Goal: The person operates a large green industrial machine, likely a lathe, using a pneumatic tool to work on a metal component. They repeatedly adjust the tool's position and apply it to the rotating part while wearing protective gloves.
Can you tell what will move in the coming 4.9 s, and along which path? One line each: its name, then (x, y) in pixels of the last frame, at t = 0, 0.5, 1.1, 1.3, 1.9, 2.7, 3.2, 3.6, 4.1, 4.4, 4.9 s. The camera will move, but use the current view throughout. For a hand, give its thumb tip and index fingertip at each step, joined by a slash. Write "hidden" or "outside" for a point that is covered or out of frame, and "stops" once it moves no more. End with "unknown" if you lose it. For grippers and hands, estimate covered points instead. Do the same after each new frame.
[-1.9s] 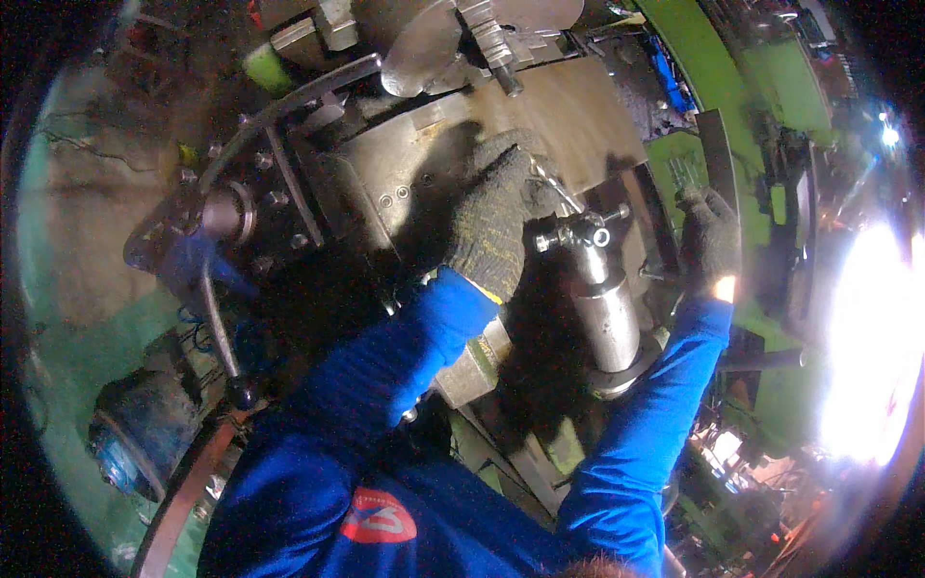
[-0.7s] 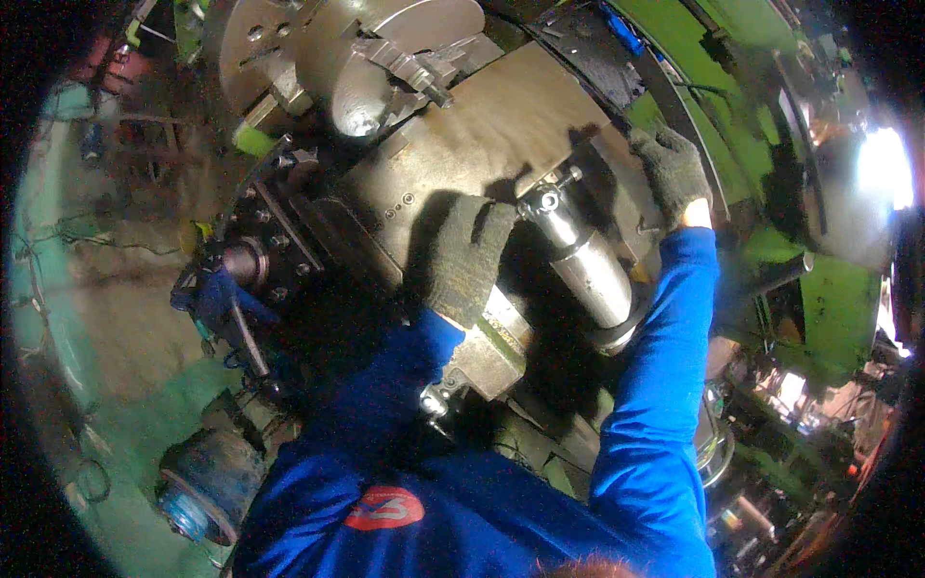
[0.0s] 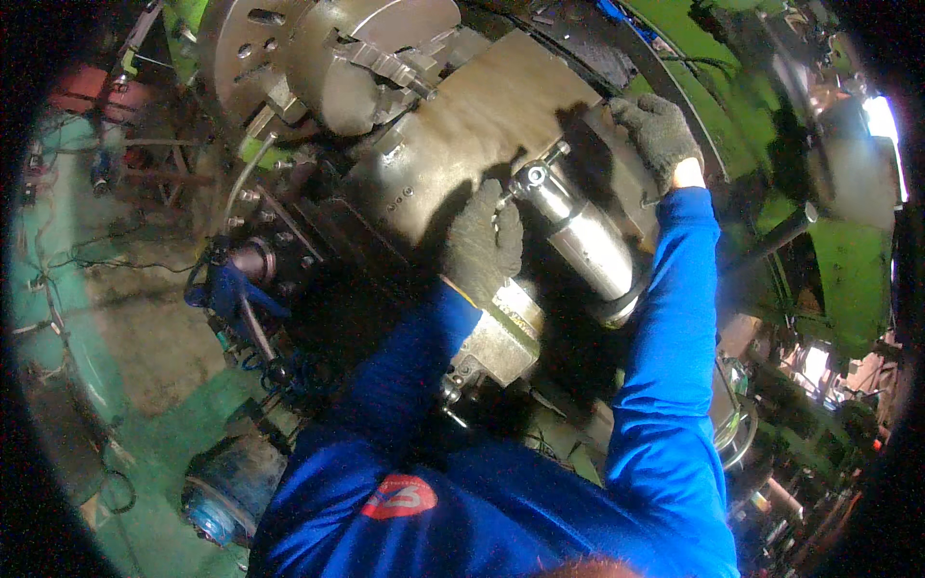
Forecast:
left hand: (508, 201)/(505, 203) (507, 202)/(497, 202) (505, 206)/(497, 215) (510, 199)/(500, 210) (494, 208)/(486, 208) (419, 313)/(393, 300) (384, 306)/(375, 308) (392, 302)/(381, 305) stops
right hand: (616, 109)/(618, 115) (607, 108)/(612, 109) (608, 109)/(610, 108) (611, 106)/(609, 110) (613, 105)/(614, 107) (572, 110)/(572, 99) (544, 108)/(547, 97) (571, 127)/(568, 121) (557, 117)/(554, 103) (547, 120)/(544, 100) (556, 130)/(563, 132)

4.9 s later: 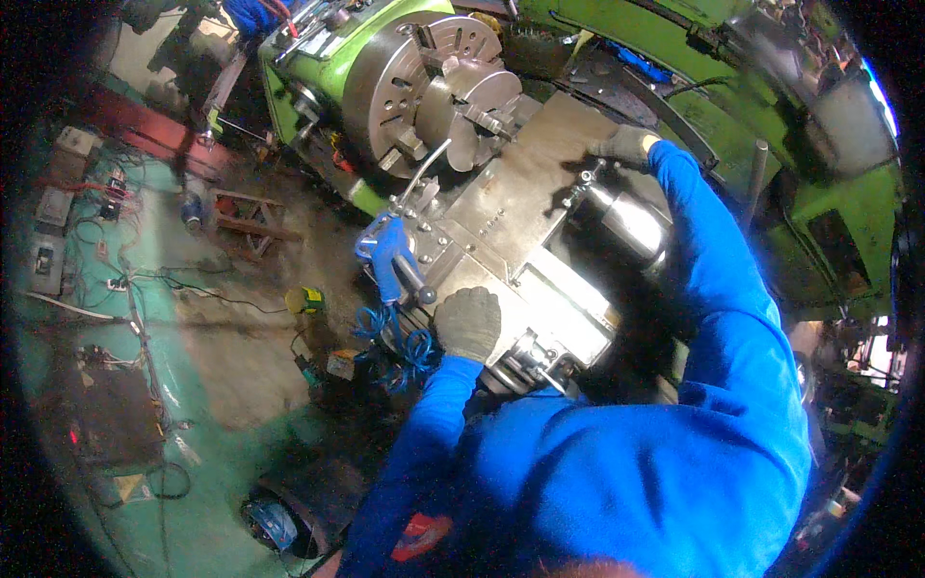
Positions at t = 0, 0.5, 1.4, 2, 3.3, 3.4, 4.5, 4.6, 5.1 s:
L-shaped steel wrench: hidden hidden hidden hidden (595, 331) (601, 305) (586, 246) (584, 246) (592, 244)
small hex key: hidden hidden (515, 277) (569, 325) hidden hidden hidden hidden hidden
left hand: (494, 299)/(484, 304) (493, 298)/(483, 301) (525, 322)/(521, 309) (557, 335)/(552, 322) (472, 267)/(462, 257) (473, 264)/(459, 259) (462, 256)/(450, 258) stops
right hand: (599, 157)/(605, 160) (608, 143)/(607, 135) (555, 311)/(564, 284) (631, 316)/(624, 313) (547, 335)/(554, 320) (546, 310)/(560, 294) (548, 222)/(558, 217) (543, 220)/(551, 215) (549, 223)/(561, 217)

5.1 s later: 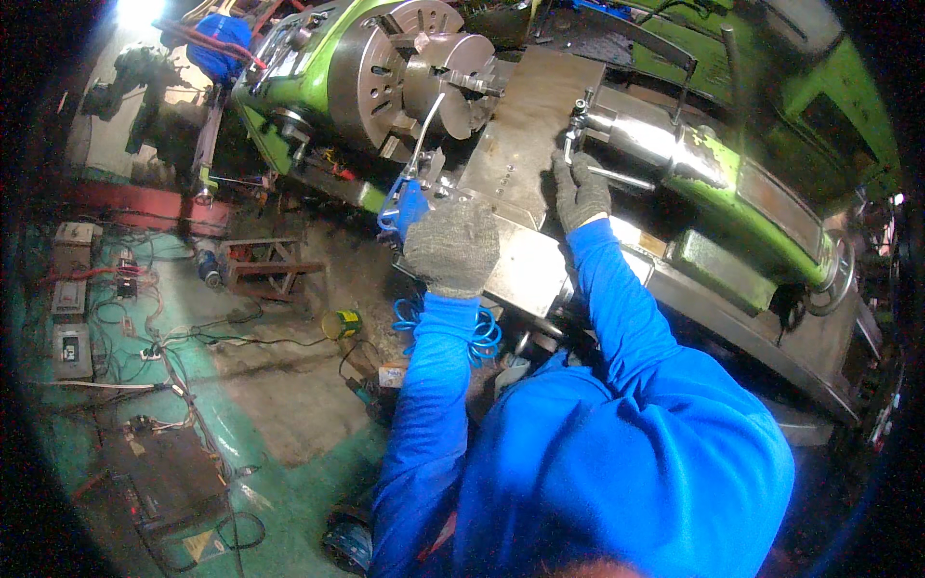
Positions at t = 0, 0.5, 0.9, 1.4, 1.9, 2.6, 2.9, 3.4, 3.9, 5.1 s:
L-shaped steel wrench: (604, 173) (601, 174) (601, 176) (596, 178) (596, 178) (531, 144) (528, 144) (549, 150) (565, 154) (586, 180)
right hand: (558, 164)/(567, 158) (557, 157)/(559, 156) (566, 158)/(560, 156) (551, 161)/(555, 157) (617, 156)/(594, 161) (527, 149)/(535, 143) (533, 156)/(541, 153) (533, 149)/(542, 149) (565, 151)/(555, 158) (597, 158)/(575, 160)

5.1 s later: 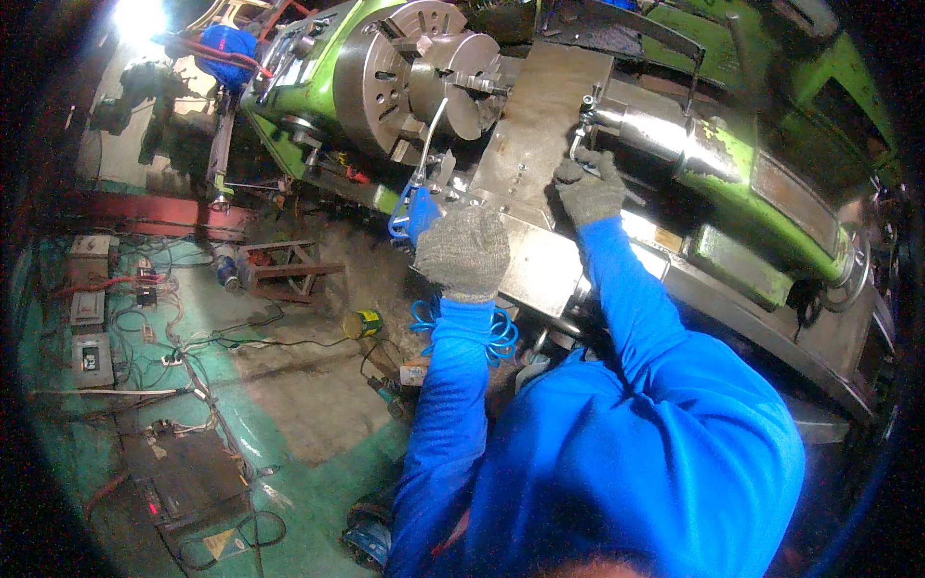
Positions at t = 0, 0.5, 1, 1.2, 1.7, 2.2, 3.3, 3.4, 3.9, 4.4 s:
L-shaped steel wrench: (600, 176) (618, 173) (567, 160) (619, 181) (622, 170) (620, 175) (591, 166) (602, 175) (619, 176) (577, 148)
right hand: (611, 154)/(588, 157) (586, 141)/(577, 151) (531, 162)/(526, 164) (597, 144)/(590, 175) (621, 134)/(605, 156) (581, 171)/(579, 160) (610, 150)/(594, 156) (609, 148)/(594, 154) (582, 140)/(576, 157) (552, 145)/(562, 141)

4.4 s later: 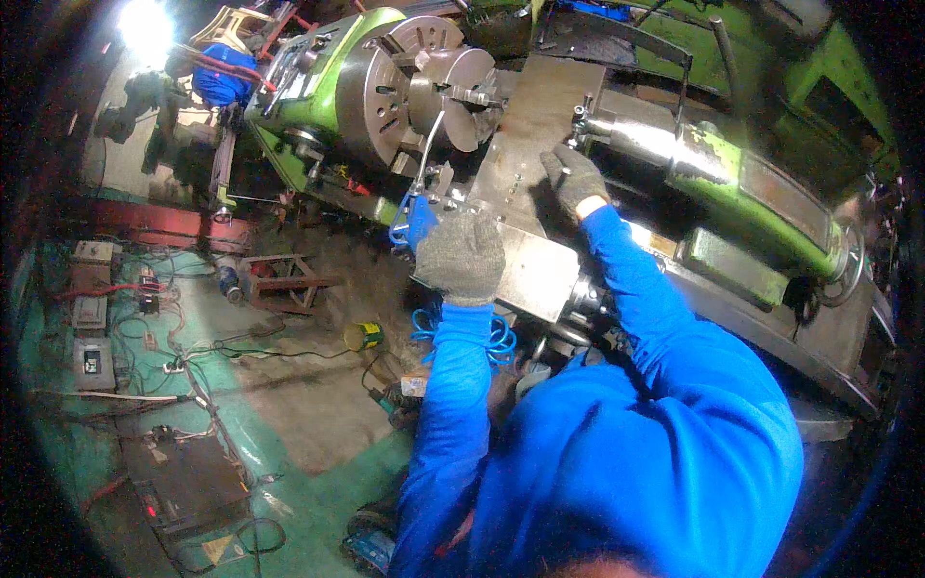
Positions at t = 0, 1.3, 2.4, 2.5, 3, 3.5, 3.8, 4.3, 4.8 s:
L-shaped steel wrench: (568, 159) (599, 187) (602, 184) (607, 186) (668, 180) (749, 175) (713, 144) (687, 139) (680, 139)
left hand: (488, 216)/(478, 231) (483, 217)/(476, 228) (483, 217)/(479, 225) (485, 218)/(479, 226) (489, 218)/(480, 228) (534, 232)/(519, 235) (577, 227)/(572, 211) (573, 146)/(565, 151) (556, 142)/(572, 152)
right hand: (544, 156)/(554, 152) (561, 169)/(549, 161) (608, 159)/(597, 177) (606, 157)/(595, 177) (548, 123)/(551, 142) (706, 120)/(703, 115) (696, 128)/(699, 120) (679, 119)/(685, 124) (680, 114)/(687, 120)

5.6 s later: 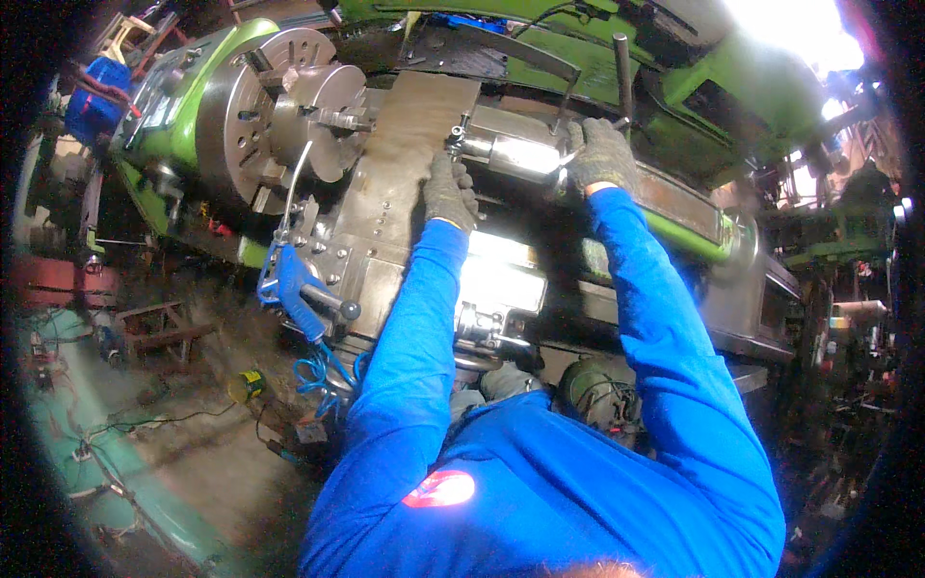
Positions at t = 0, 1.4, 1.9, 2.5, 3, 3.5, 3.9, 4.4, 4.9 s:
L-shaped steel wrench: (585, 146) (614, 212) (547, 242) (487, 216) (458, 164) (461, 169) (450, 172) stops
left hand: (440, 150)/(452, 168) (500, 245)/(502, 225) (486, 295)/(483, 286) (429, 283)/(420, 290) (431, 285)/(423, 291) (432, 286)/(425, 290) (427, 287)/(421, 295) stops
right hand: (572, 126)/(582, 131) (562, 174)/(561, 177) (512, 270)/(511, 282) (461, 238)/(458, 229) (456, 163)/(448, 165) (483, 168)/(468, 166) (456, 165)/(443, 168) (441, 162)/(431, 163) (444, 166)/(430, 166)

